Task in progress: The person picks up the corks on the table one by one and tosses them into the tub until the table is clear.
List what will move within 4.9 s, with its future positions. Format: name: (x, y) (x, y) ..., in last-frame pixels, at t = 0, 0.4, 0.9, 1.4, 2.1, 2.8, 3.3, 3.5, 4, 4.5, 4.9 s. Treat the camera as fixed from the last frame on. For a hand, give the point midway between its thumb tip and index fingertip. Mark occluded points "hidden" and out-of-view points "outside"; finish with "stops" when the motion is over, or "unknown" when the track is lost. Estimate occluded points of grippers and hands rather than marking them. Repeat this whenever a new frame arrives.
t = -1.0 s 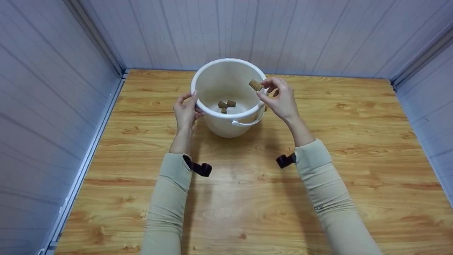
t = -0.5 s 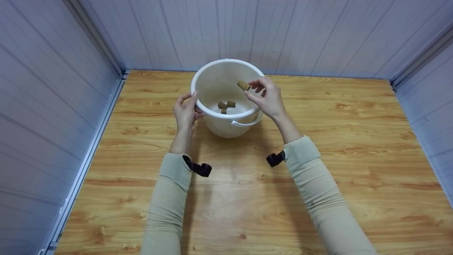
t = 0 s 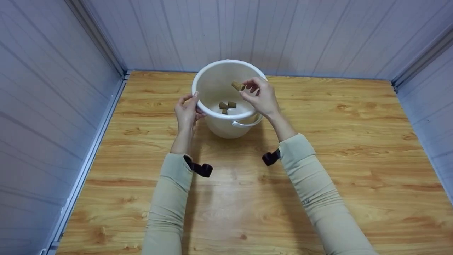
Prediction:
brown cork: (238, 86) (237, 94) (236, 104) (234, 114) stops
right hand: (239, 87) (239, 87) (248, 83) (266, 81) (276, 89) (271, 102) (268, 107) (266, 108) stops

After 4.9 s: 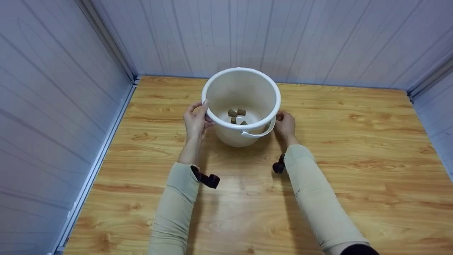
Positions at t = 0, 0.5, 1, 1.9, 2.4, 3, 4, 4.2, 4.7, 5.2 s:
brown cork: hidden hidden (278, 117) (283, 113) (288, 112) (293, 110) (282, 104) (275, 103) (263, 97) (253, 94)
right hand: (273, 116) (273, 116) (277, 117) (283, 114) (288, 113) (292, 110) (281, 105) (275, 103) (262, 98) (252, 93)

